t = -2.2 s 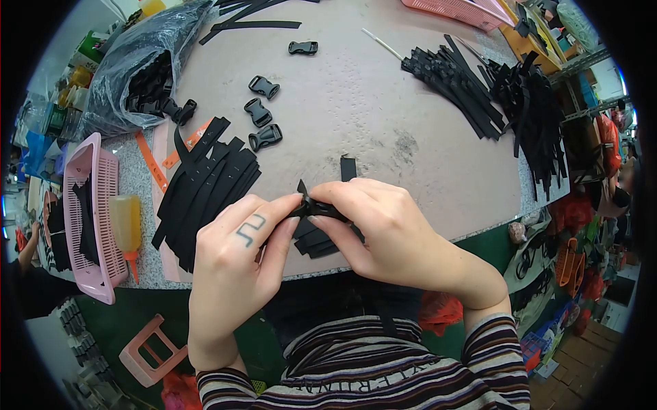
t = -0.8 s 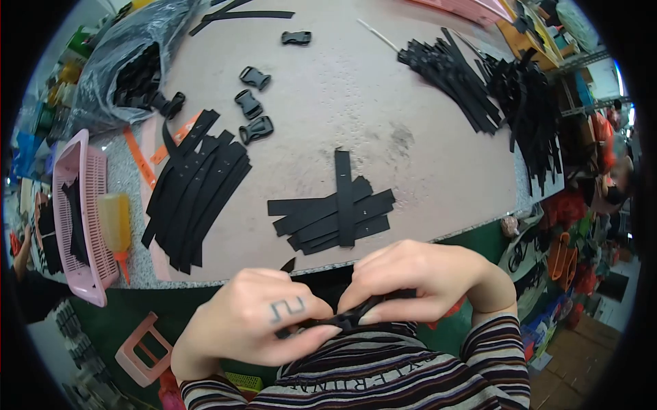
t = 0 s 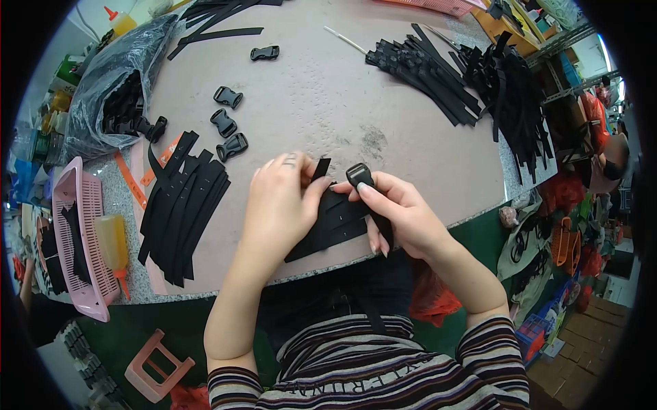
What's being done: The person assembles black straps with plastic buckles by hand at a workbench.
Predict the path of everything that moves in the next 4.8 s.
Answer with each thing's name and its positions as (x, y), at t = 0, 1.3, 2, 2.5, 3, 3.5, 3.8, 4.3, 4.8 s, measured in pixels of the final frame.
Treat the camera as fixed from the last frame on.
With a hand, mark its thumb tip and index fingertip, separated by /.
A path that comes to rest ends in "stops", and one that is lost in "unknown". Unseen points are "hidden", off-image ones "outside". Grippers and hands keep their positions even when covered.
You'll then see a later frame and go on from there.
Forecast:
black plastic buckle: (360, 178) (296, 224) (295, 228) (294, 230) (303, 227) (281, 242) (280, 251) (286, 250) (288, 258)
black webbing strap: (382, 222) (337, 237) (326, 246) (324, 243) (353, 239) (329, 254) (330, 266) (334, 265) (336, 272)
short black webbing strap: (320, 171) (266, 236) (267, 234) (268, 234) (239, 261) (215, 257) (221, 291) (248, 296) (255, 308)
left hand: (326, 183)/(307, 176) (265, 252)/(263, 228) (271, 246)/(265, 215) (267, 250)/(266, 219) (229, 254)/(218, 245) (225, 226)/(203, 194) (249, 270)/(209, 257) (274, 274)/(238, 271) (279, 289)/(245, 288)
right hand: (366, 186)/(346, 194) (314, 244)/(312, 222) (308, 245)/(309, 224) (308, 247)/(306, 223) (304, 251)/(299, 219) (281, 263)/(279, 228) (282, 271)/(274, 232) (284, 270)/(279, 228) (284, 278)/(278, 238)

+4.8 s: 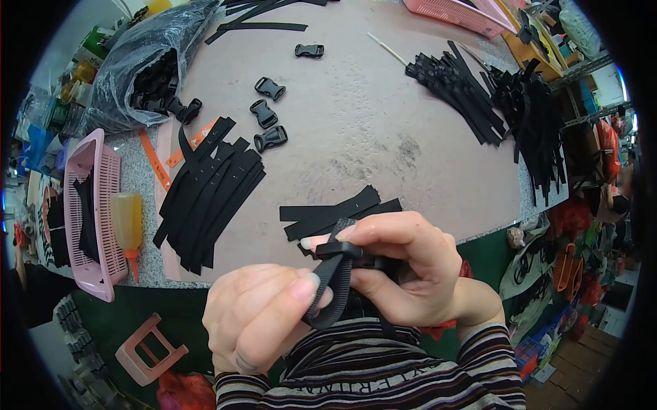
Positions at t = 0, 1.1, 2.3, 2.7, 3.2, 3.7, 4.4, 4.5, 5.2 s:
black plastic buckle: (345, 252) (347, 268) (346, 271) (353, 283) (353, 278) (365, 268) (552, 62) (556, 54) hidden
black webbing strap: (390, 268) (387, 277) (395, 266) (395, 276) (391, 271) (394, 270) (567, 87) (571, 79) hidden
short black webbing strap: (328, 297) (329, 294) (282, 255) (276, 265) (278, 264) (301, 262) (536, 47) (542, 40) hidden
left hand: (326, 283)/(308, 278) (329, 270)/(311, 265) (309, 269)/(300, 248) (310, 276)/(299, 263) (309, 267)/(291, 262) (281, 249)/(314, 222) (294, 228)/(291, 189) (300, 228)/(305, 197) (333, 239)/(342, 233)
right hand: (335, 272)/(340, 231) (332, 282)/(341, 245) (348, 284)/(349, 252) (352, 297)/(332, 268) (355, 294)/(337, 263) (352, 287)/(346, 275) (562, 102)/(562, 100) (564, 72)/(566, 74) (285, 97)/(286, 87)

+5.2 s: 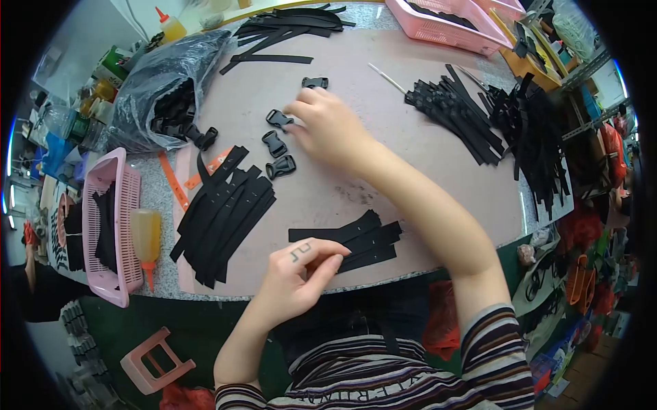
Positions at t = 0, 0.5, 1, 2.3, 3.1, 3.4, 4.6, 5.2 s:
black plastic buckle: (279, 120) (319, 128) (335, 199) (323, 227) (327, 233) (337, 272) (415, 278) (402, 213)
black webbing strap: hidden hidden (222, 194) (304, 221) (307, 227) (281, 271) (395, 309) (419, 248)
left hand: (334, 258)/(343, 253) (227, 201)/(229, 196) (235, 189)/(224, 188) (297, 232)/(293, 215) (295, 240)/(300, 223) (302, 281)/(292, 266) (400, 316)/(396, 305) (361, 234)/(358, 226)
right hand: (292, 129)/(294, 120) (316, 132)/(317, 124) (332, 202)/(325, 192) (316, 233)/(324, 220) (326, 245)/(323, 226) (336, 286)/(321, 265) (423, 283)/(401, 303) (417, 213)/(397, 221)

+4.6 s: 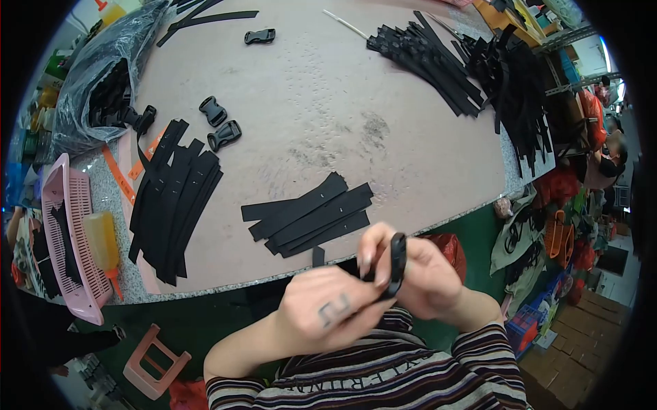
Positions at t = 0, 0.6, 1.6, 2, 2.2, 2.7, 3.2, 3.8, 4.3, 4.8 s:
black plastic buckle: (397, 256) (374, 174) (332, 237) (324, 222) (321, 224) (310, 237) (310, 226) (304, 211) (277, 239) (280, 243)
black webbing strap: (376, 295) (397, 216) (363, 258) (376, 240) (375, 243) (355, 267) (361, 257) (359, 229) (329, 253) (334, 260)
short black webbing strap: hidden (334, 186) (272, 148) (301, 234) (297, 241) (289, 247) (282, 239) (222, 241) (226, 281) (248, 304)
left hand: (382, 300)/(377, 291) (325, 202)/(320, 195) (261, 162)/(250, 157) (281, 243)/(288, 228) (280, 253)/(286, 236) (277, 257)/(276, 241) (267, 252)/(270, 227) (249, 244)/(234, 219) (222, 259)/(204, 236) (233, 287)/(207, 274)
right hand: (408, 265)/(382, 288) (391, 174)/(367, 184) (345, 241)/(337, 246) (338, 244)/(336, 221) (333, 247)/(335, 222) (324, 252)/(325, 230) (323, 244)/(326, 221) (311, 234)/(298, 194) (279, 262)/(264, 213) (281, 271)/(268, 223)

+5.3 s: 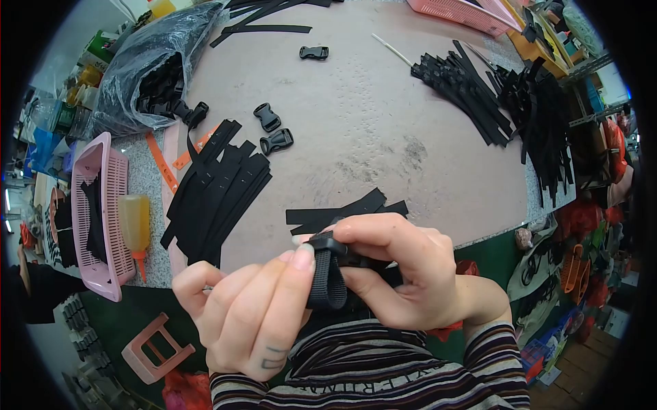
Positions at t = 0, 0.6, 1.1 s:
black plastic buckle: (335, 248) (332, 276) (343, 255)
short black webbing strap: (325, 287) (322, 297) (309, 217)
left hand: (304, 265)/(289, 254) (311, 267)/(322, 223) (216, 166)/(307, 196)
right hand: (334, 270)/(334, 229) (343, 284)/(327, 262) (346, 273)/(334, 243)

